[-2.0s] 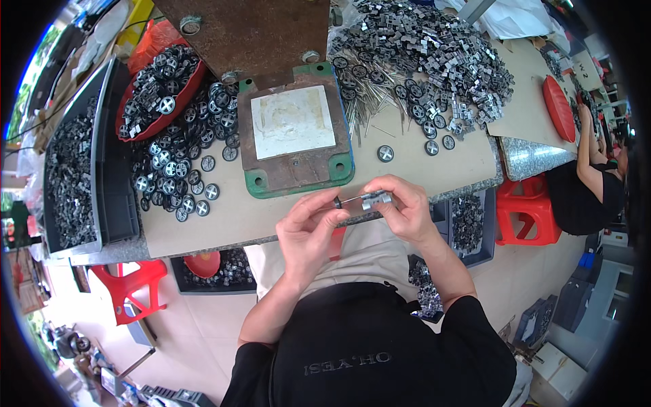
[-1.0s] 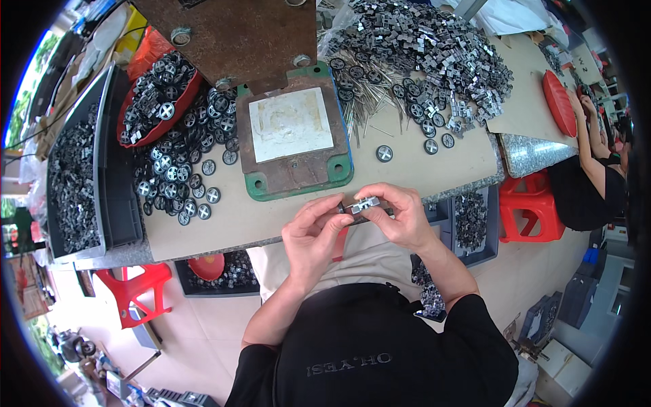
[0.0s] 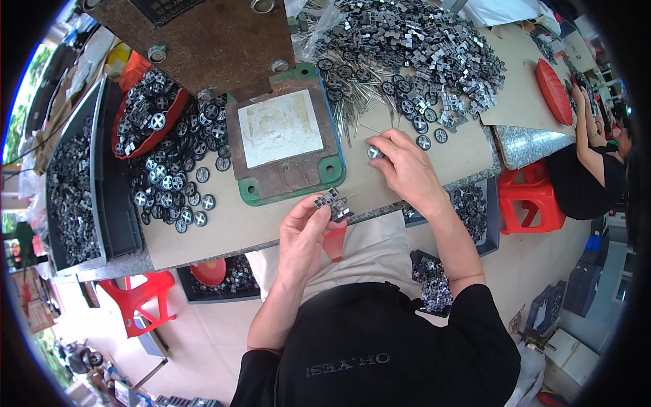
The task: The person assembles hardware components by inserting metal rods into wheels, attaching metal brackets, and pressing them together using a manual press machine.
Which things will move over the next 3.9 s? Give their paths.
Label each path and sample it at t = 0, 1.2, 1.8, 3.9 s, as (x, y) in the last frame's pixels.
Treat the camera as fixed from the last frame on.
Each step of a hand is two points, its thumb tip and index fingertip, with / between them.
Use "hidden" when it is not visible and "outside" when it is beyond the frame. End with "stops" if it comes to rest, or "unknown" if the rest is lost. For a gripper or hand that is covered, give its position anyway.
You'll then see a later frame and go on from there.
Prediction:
black wheel with silver spokes: (319, 207) (319, 204) (273, 131) (145, 112)
silver metal bracket: (334, 205) (332, 199) (272, 122) (154, 97)
black wheel with silver spokes: (375, 153) (348, 186) (262, 110) (161, 91)
left hand: (321, 208)/(326, 198) (325, 208)/(324, 192) (270, 137)/(261, 118) (166, 105)/(150, 97)
right hand: (379, 159)/(375, 139) (348, 196)/(339, 178) (330, 166)/(324, 115) unknown

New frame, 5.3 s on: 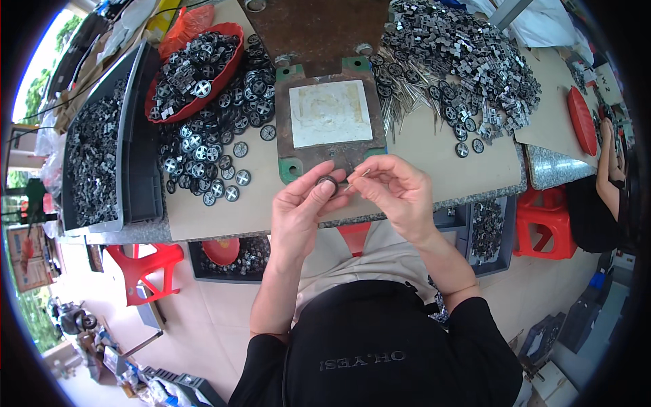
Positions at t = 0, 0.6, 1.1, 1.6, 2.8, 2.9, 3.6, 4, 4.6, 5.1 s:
black wheel with silver spokes: (327, 186) (346, 191) (351, 188) (358, 192) (365, 195) (366, 196) (377, 196) (375, 199) (369, 198) (380, 210)
thin metal rod: (355, 178) (359, 183) (362, 184) (370, 192) (377, 189) (378, 190) (396, 192) (395, 195) (388, 194) (395, 198)
silver metal bracket: hidden hidden hidden hidden (476, 136) (484, 138) (434, 173) (420, 179) (413, 183) (414, 178)
left hand: (326, 184)/(330, 165) (338, 191)/(343, 162) (343, 194)/(350, 163) (354, 201)/(356, 170) (360, 198)/(363, 174) (361, 199)/(365, 175) (375, 204)/(374, 176) (378, 208)/(374, 179) (374, 208)/(370, 180) (377, 213)/(381, 188)
right hand: (361, 180)/(358, 169) (363, 188)/(362, 179) (366, 187)/(367, 182) (378, 196)/(384, 192) (478, 148)/(485, 141) (479, 145)/(488, 137) (432, 181)/(429, 170) (411, 195)/(412, 184) (405, 197)/(408, 188) (409, 196)/(407, 188)

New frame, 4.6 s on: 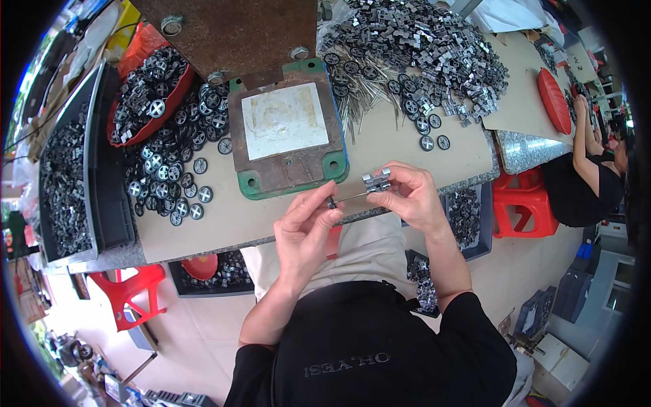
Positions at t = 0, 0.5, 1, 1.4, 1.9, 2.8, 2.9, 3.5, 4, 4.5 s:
black wheel with silver spokes: (332, 202) (344, 214) (335, 206) (342, 208) (343, 206) (334, 205) (332, 204) (326, 203) (326, 205) (325, 194)
silver metal bracket: (376, 182) (377, 177) (375, 177) (379, 189) (362, 189) (346, 201) (342, 199) (337, 195) (337, 196) (334, 187)
black wheel with silver spokes: (426, 143) (426, 143) (426, 143) (426, 143) (426, 143) (426, 143) (426, 143) (393, 168) (367, 198) (361, 189)
left hand: (338, 212)/(331, 184) (341, 217)/(341, 192) (342, 215)/(336, 188) (342, 214)/(339, 189) (346, 214)/(341, 186) (346, 207)/(347, 186) (337, 205)/(340, 187) (338, 201)/(337, 184) (340, 205)/(332, 184) (337, 197)/(335, 178)
right hand: (369, 198)/(372, 188) (373, 196)/(371, 188) (372, 192)/(371, 181) (376, 194)/(377, 181) (357, 203)/(356, 195) (359, 213)/(357, 196) (379, 204)/(376, 185) (395, 176)/(392, 155) (370, 209)/(360, 186) (357, 202)/(352, 183)

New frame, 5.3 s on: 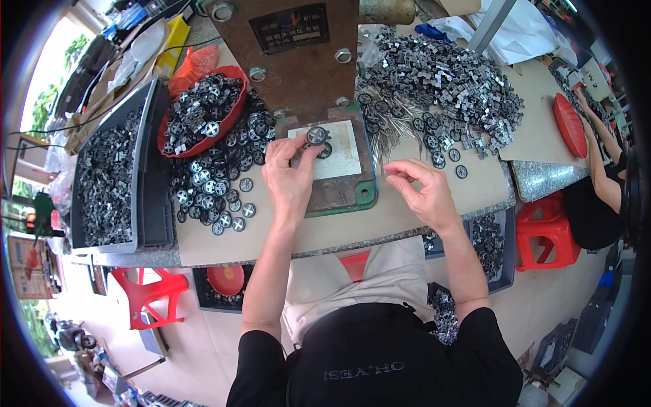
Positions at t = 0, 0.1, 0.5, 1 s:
right hand: (394, 176)/(392, 166) (421, 150)/(418, 139) unknown

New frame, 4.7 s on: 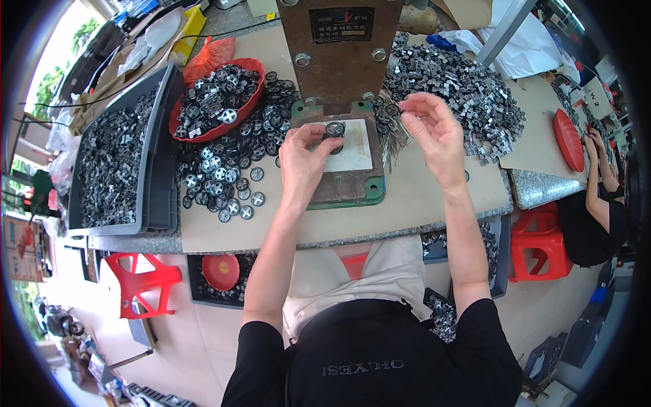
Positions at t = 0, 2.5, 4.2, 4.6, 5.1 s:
black wheel with silver spokes: (335, 129) (335, 159) hidden hidden hidden
silver metal bracket: (328, 138) (341, 176) hidden hidden hidden
black wheel with silver spokes: (335, 148) (336, 193) hidden hidden hidden
left hand: (335, 142)/(324, 134) (336, 179)/(335, 167) (263, 148)/(257, 136) (265, 152)/(260, 145) (299, 201)/(300, 186)

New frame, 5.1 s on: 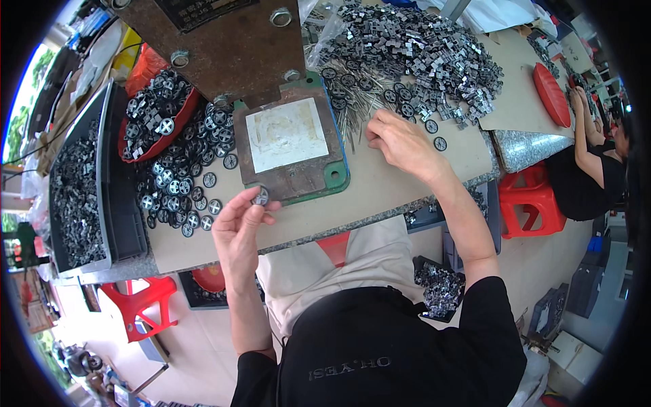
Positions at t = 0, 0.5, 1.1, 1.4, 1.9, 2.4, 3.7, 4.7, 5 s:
black wheel with silver spokes: (259, 195) (310, 215) (320, 208) (319, 213) (329, 207) (332, 206) (337, 207) (335, 205) (338, 210)
thin metal rod: hidden (383, 138) (376, 139) (371, 139) (336, 199) (346, 200) (352, 200) (353, 197) (349, 202)
silver metal bracket: hidden hidden hidden hidden hidden hidden (419, 108) (376, 180) (374, 180)
left hand: (254, 203)/(254, 186) (306, 219)/(306, 196) (311, 212)/(316, 192) (312, 211)/(316, 194) (316, 205)/(321, 188) (329, 217)/(324, 189) (331, 212)/(332, 189) (337, 215)/(331, 191) (342, 220)/(335, 196)
right hand: (376, 140)/(378, 137) (389, 135)/(386, 128) (378, 135)/(374, 130) (368, 149)/(364, 141) (337, 200)/(338, 193) (350, 202)/(355, 196) (423, 122)/(422, 113) (380, 186)/(373, 178) (381, 187)/(371, 179)

